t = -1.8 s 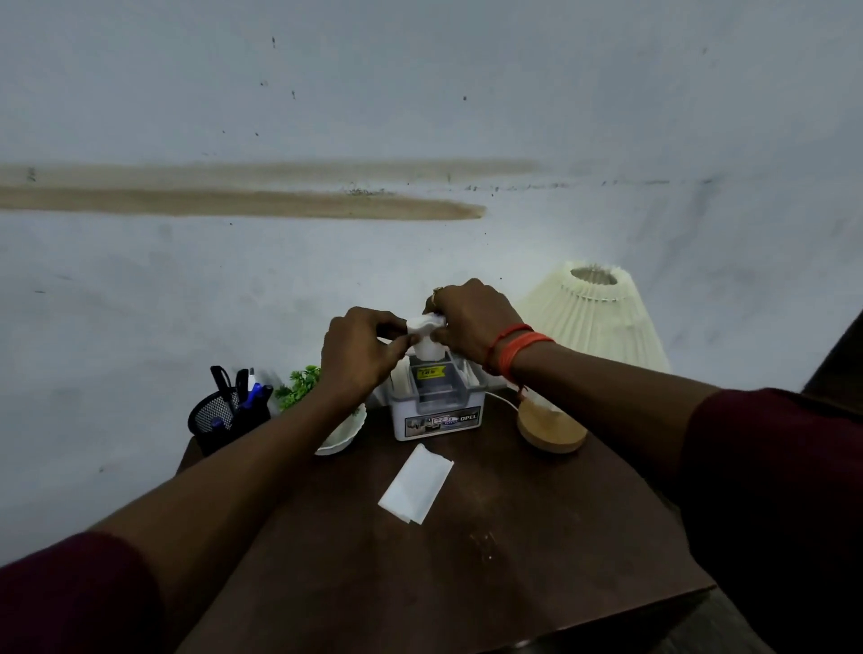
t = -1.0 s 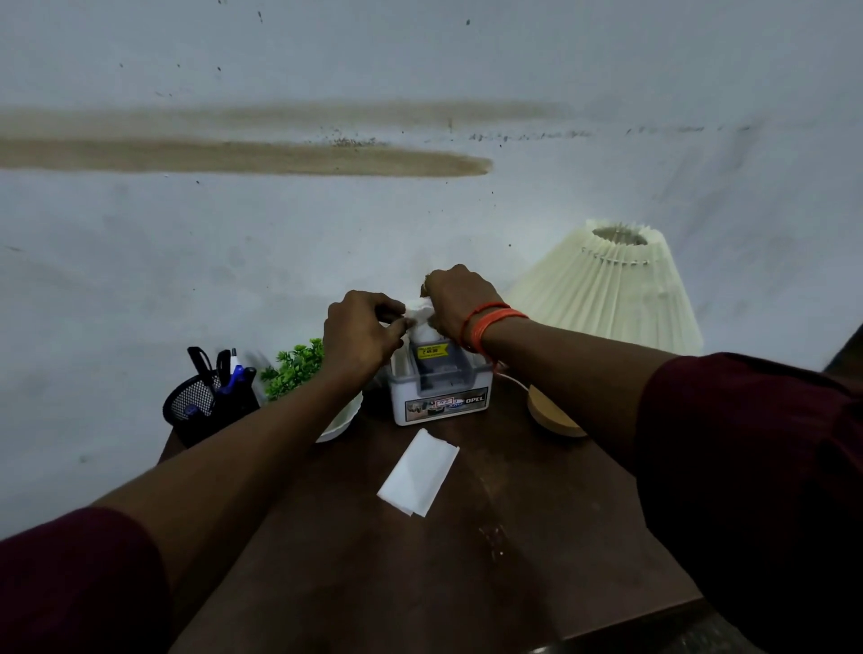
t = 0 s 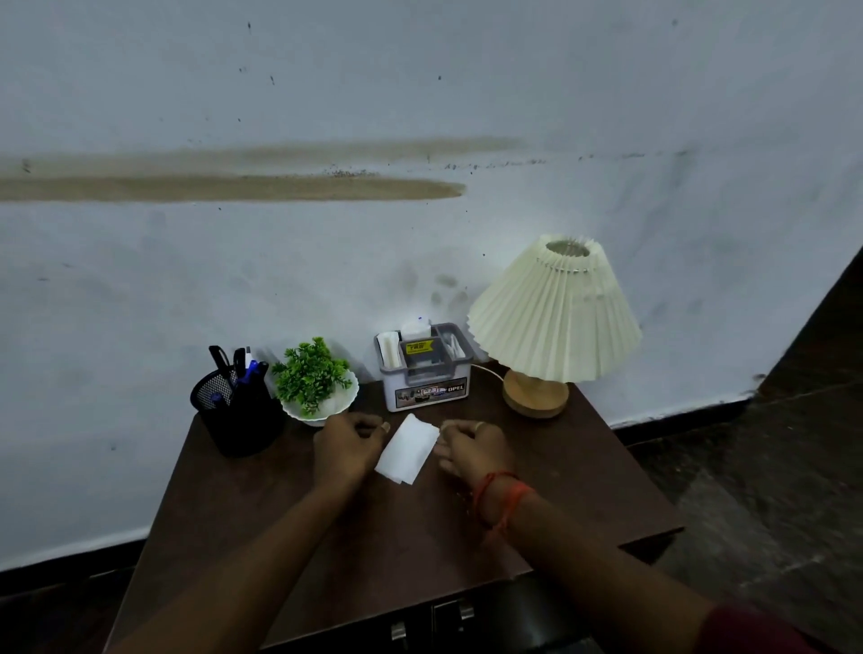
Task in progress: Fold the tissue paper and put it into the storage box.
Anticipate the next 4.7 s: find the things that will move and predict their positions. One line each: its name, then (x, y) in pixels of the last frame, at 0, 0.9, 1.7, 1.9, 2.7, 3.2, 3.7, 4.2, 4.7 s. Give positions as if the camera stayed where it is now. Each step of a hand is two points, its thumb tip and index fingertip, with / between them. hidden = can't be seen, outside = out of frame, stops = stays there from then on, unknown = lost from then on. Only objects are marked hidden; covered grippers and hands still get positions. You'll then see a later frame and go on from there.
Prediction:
folded white tissue: (407, 449) (435, 444) (427, 485) (423, 509) (400, 559) (424, 495) (418, 461) (421, 346) (421, 338)
left hand: (387, 425)/(384, 421) (421, 437)/(427, 419) (402, 511)/(396, 483) (375, 529)/(378, 521) (391, 556)/(387, 537) (402, 539)/(367, 485) (418, 458)/(408, 431) (413, 342)/(403, 335) (404, 338)/(398, 336)
right hand: (443, 431)/(437, 429) (443, 442)/(424, 453) (439, 490)/(438, 484) (440, 508)/(434, 490) (403, 595)/(417, 552) (444, 485)/(434, 448) (422, 446)/(413, 407) (427, 329)/(416, 310) (442, 315)/(433, 308)

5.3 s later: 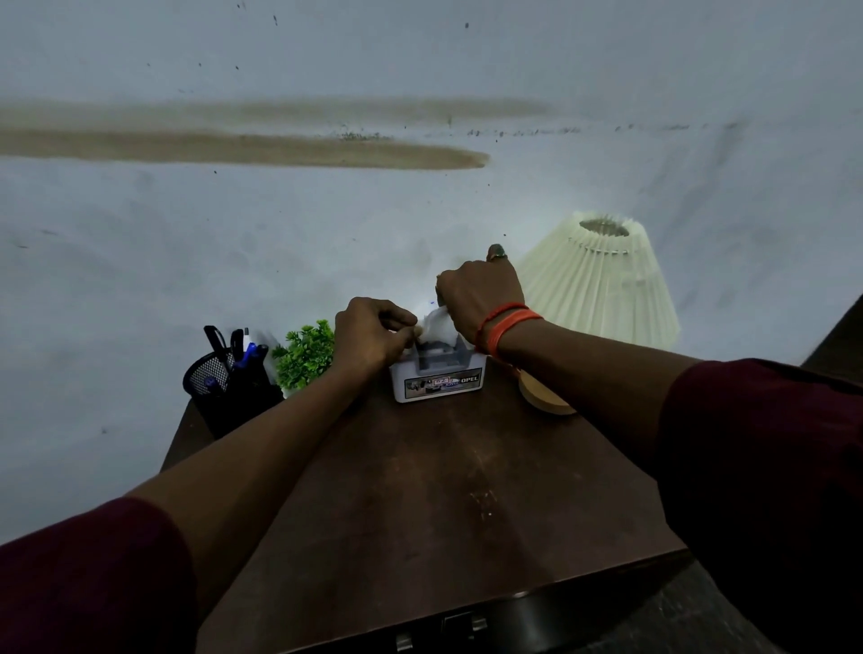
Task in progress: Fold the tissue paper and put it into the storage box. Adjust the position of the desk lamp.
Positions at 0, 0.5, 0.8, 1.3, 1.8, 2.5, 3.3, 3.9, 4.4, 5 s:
folded white tissue: (438, 329) (434, 334) (433, 341) (444, 347) stops
desk lamp with pleated cream shade: (593, 297) (593, 297) (593, 297) (593, 297) (593, 297) (593, 305) (602, 304) (598, 302) (610, 314) (615, 321)
left hand: (420, 332)/(413, 326) (418, 336)/(411, 327) (416, 335)/(410, 326) (457, 362)/(464, 365) (526, 381)/(526, 386) (543, 365)/(548, 367) (558, 377)/(556, 378) (549, 375)/(555, 381) (556, 384)/(564, 396) (545, 401)/(556, 403)
right hand: (465, 289)/(450, 289) (458, 297)/(445, 298) (460, 301)/(449, 300) (484, 385)/(468, 352) (589, 420)/(590, 397) (591, 386)/(582, 393) (608, 381)/(594, 377) (607, 386)/(607, 370) (619, 400)/(615, 381) (619, 416)/(621, 395)

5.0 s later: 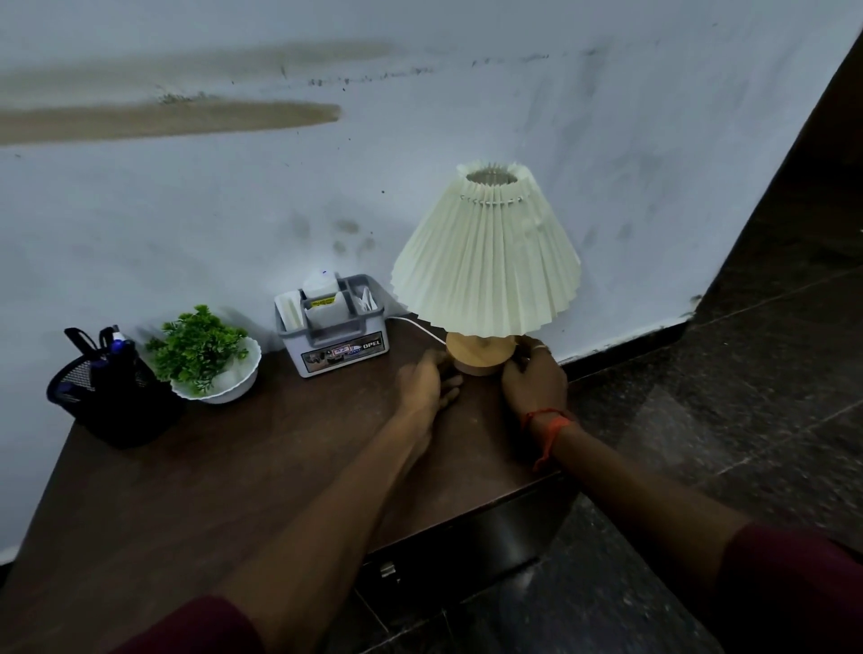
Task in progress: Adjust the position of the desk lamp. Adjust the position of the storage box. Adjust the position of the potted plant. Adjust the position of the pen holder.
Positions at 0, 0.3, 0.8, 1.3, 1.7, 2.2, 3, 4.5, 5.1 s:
left hand: (438, 355)/(452, 355) (360, 370)/(371, 368) (288, 347)/(313, 352) (299, 358)/(316, 364) (306, 360)/(326, 366) (273, 371)/(291, 367) (168, 390)/(186, 388) (79, 447)/(125, 429) (47, 424)/(79, 421)
right hand: (509, 358)/(514, 338) (439, 393)/(439, 372) (366, 344)/(374, 320) (372, 351)/(379, 331) (379, 356)/(381, 334) (359, 393)/(385, 351) (226, 381)/(240, 359) (194, 455)/(181, 440) (121, 442)/(152, 385)

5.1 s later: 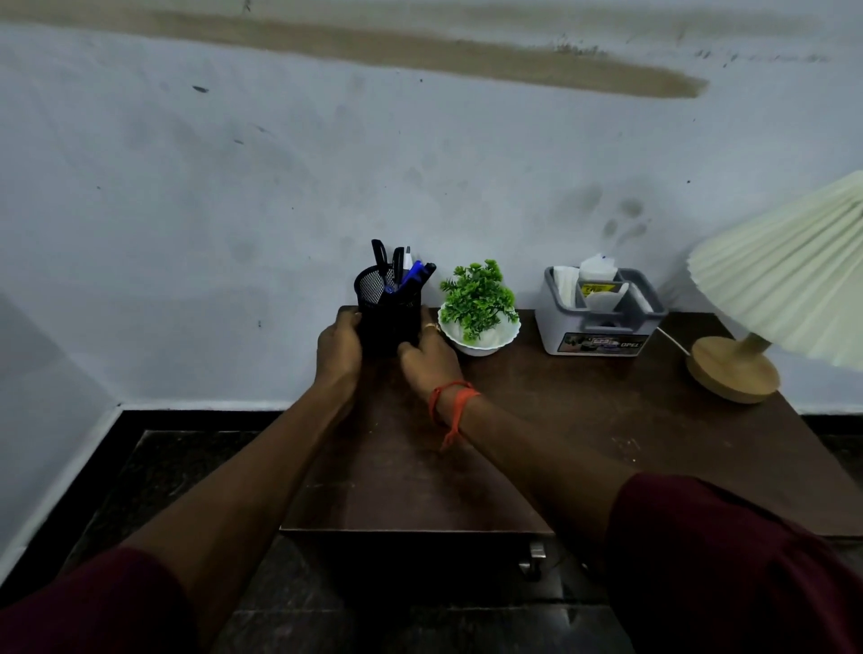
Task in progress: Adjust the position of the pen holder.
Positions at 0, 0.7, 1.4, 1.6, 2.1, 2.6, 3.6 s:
left hand: (358, 313)/(380, 319) (353, 334)/(371, 326) (439, 329)/(450, 329) (436, 325)/(448, 322) (437, 325)/(448, 322) (452, 347)/(461, 344) (548, 339)/(545, 334)
right hand: (401, 347)/(422, 307) (399, 375)/(412, 329) (515, 358)/(512, 335) (507, 352)/(505, 328) (502, 355)/(500, 331) (541, 366)/(536, 347) (648, 355)/(641, 327)

